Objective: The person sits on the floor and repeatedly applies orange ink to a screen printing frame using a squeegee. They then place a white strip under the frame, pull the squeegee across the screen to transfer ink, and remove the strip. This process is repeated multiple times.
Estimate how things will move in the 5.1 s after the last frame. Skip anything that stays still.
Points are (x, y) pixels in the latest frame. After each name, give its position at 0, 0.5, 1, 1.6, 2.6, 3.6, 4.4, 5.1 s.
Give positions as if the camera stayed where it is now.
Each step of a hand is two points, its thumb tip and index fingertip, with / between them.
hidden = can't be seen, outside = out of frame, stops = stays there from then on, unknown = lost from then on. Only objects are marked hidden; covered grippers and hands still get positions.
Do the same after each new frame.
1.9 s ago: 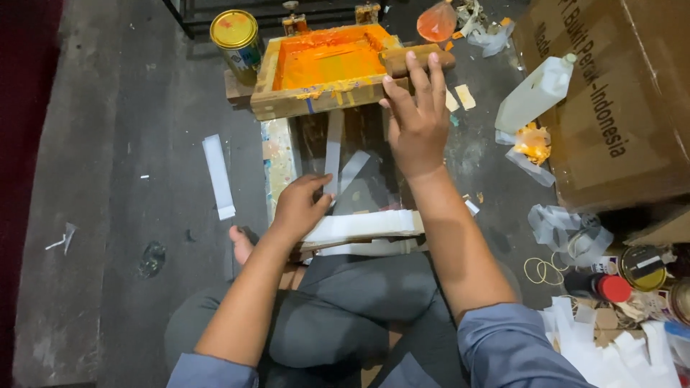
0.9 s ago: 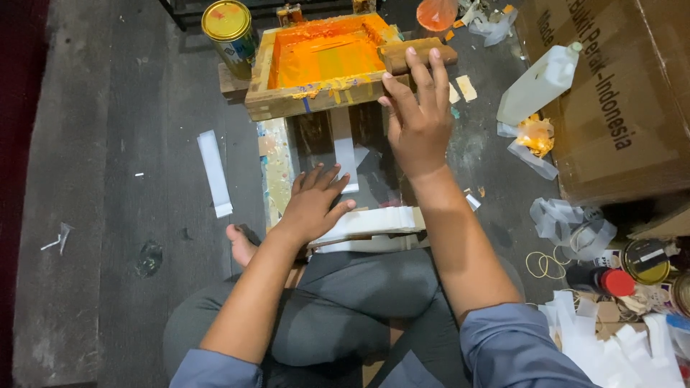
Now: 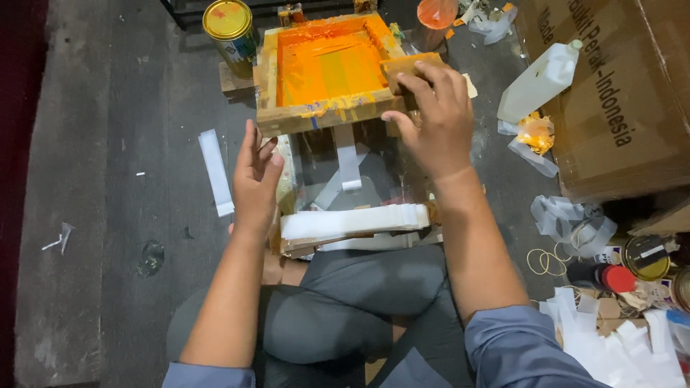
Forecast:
wooden screen printing frame with orange ink: (329, 71) (334, 96) (335, 103) (333, 104) (327, 105) stops
wooden squeegee: (412, 70) (401, 119) (393, 139) (389, 134) (323, 95) (331, 80) (342, 153) (327, 99)
left hand: (278, 154)/(248, 125) (290, 176)/(276, 158) (293, 188)/(285, 173) (298, 184)/(284, 175) (303, 183)/(285, 152) (300, 185)/(283, 152) stops
right hand: (383, 111)/(402, 76) (388, 165)/(398, 113) (390, 173)/(395, 130) (399, 144)/(391, 130) (329, 103)/(325, 93) (344, 91)/(334, 88) (359, 154)/(348, 158) (335, 126)/(328, 96)

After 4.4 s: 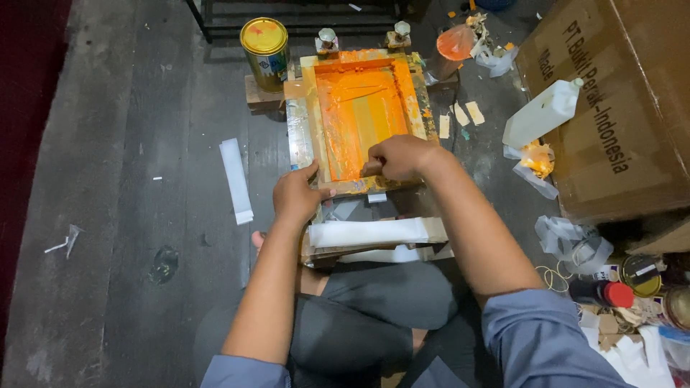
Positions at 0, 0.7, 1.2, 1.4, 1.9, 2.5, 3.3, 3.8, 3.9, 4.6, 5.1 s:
wooden squeegee: (376, 166) (357, 115) (373, 167) (372, 159) (356, 118) (368, 168) (356, 134) (364, 162) (359, 141) (355, 133) (366, 170)
right hand: (394, 167)/(381, 171) (362, 141)/(358, 113) (385, 175)/(377, 171) (384, 161)/(373, 161) (361, 140)/(354, 113) (381, 177)/(368, 170) (365, 146)/(353, 127) (378, 164)/(363, 163) (369, 148)/(356, 147) (366, 146)/(356, 132) (374, 178)/(368, 176)

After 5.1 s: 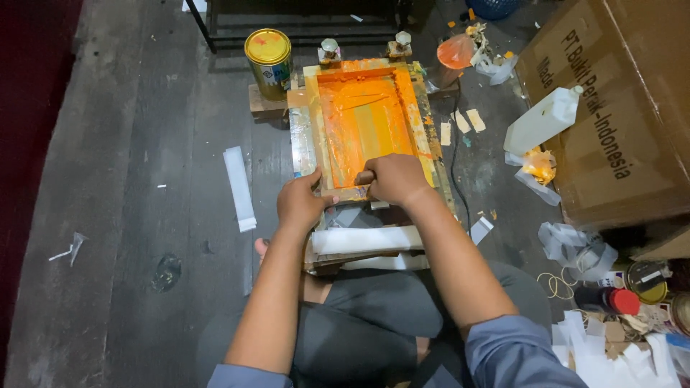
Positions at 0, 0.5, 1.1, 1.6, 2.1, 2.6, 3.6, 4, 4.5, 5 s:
wooden squeegee: (368, 178) (363, 131) (374, 178) (365, 122) (371, 161) (374, 166) (374, 176) (367, 126) (373, 156) (427, 172)
right hand: (376, 185)/(370, 183) (368, 148)/(363, 129) (384, 188)/(377, 182) (373, 132)/(364, 119) (383, 172)/(371, 158) (385, 171)/(373, 169) (388, 186)/(374, 180) (376, 135)/(366, 129) (381, 166)/(368, 157) (447, 185)/(426, 164)

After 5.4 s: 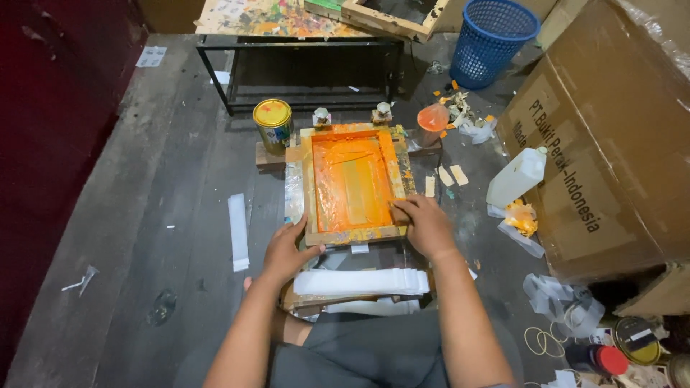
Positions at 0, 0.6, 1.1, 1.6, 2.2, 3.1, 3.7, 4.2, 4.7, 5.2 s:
wooden screen printing frame with orange ink: (353, 183) (359, 185) (354, 184) (353, 185) (352, 168) (353, 160) (354, 164) (354, 179) stops
wooden squeegee: (401, 212) (421, 216) (401, 219) (394, 224) (414, 187) (417, 171) (416, 177) (407, 209) (404, 206) (410, 209)
translucent white strip: (360, 248) (360, 248) (360, 248) (360, 248) (360, 248) (355, 225) (363, 234) (363, 236) (334, 210) (343, 225)
left hand: (324, 249)/(302, 216) (328, 246)/(306, 218) (324, 243)/(306, 218) (315, 249)/(303, 218) (353, 259)/(356, 244) (352, 253)/(356, 245) (334, 244)/(341, 237) (318, 238)/(316, 230) (327, 234)/(318, 229) (348, 253)/(339, 243)
right hand: (413, 223)/(396, 206) (409, 227)/(391, 213) (396, 239)/(384, 216) (393, 240)/(385, 216) (394, 215)/(392, 196) (396, 200)/(397, 179) (393, 206)/(398, 185) (390, 231)/(389, 202) (372, 237)/(374, 198) (342, 247)/(341, 239)

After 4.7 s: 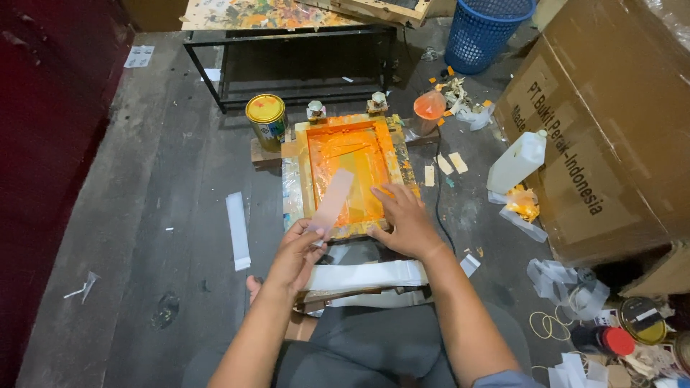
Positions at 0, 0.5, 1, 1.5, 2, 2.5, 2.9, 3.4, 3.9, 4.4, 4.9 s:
translucent white strip: (331, 205) (341, 219) (366, 216) (374, 223) (371, 234) (376, 229) (375, 223) (367, 211) (343, 202) (339, 206) (359, 210)
left hand: (325, 230)/(315, 226) (347, 248)/(337, 238) (352, 262)/(345, 251) (354, 274)/(350, 262) (361, 277)/(353, 262) (349, 265)/(356, 248) (349, 262)/(356, 240) (344, 257)/(348, 235) (333, 243)/(332, 220) (332, 243)/(329, 218) (344, 255)/(346, 229)
right hand: (371, 230)/(371, 190) (341, 242)/(340, 234) (371, 213)/(371, 215) (389, 198)/(387, 198) (393, 193)/(383, 188) (404, 190)/(392, 181) (403, 190)/(396, 186) (380, 203)/(376, 197) (349, 232)/(346, 218) (348, 237)/(343, 224) (366, 222)/(362, 209)

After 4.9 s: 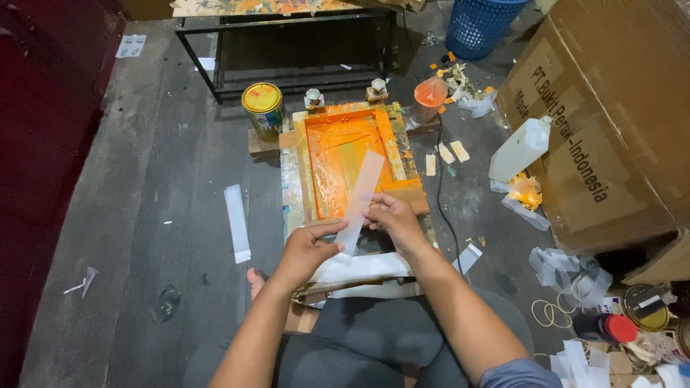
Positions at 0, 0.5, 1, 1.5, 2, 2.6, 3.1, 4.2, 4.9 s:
translucent white strip: (360, 202) (364, 215) (360, 220) (300, 216) (250, 205) (250, 209) (245, 214) (233, 219) (233, 219)
left hand: (345, 247)/(347, 220) (341, 256)/(348, 231) (334, 258)/(342, 235) (258, 252)/(269, 236) (228, 235)/(236, 226) (232, 239)/(238, 231) (233, 246)/(235, 244) (260, 223)/(245, 208) (334, 261)/(334, 250)
right hand: (367, 213)/(363, 200) (384, 198)/(383, 189) (382, 196)/(380, 192) (330, 189)/(331, 182) (238, 175)/(236, 168) (240, 186)/(236, 182) (236, 201)/(243, 185) (321, 234)/(314, 200) (386, 260)/(380, 248)

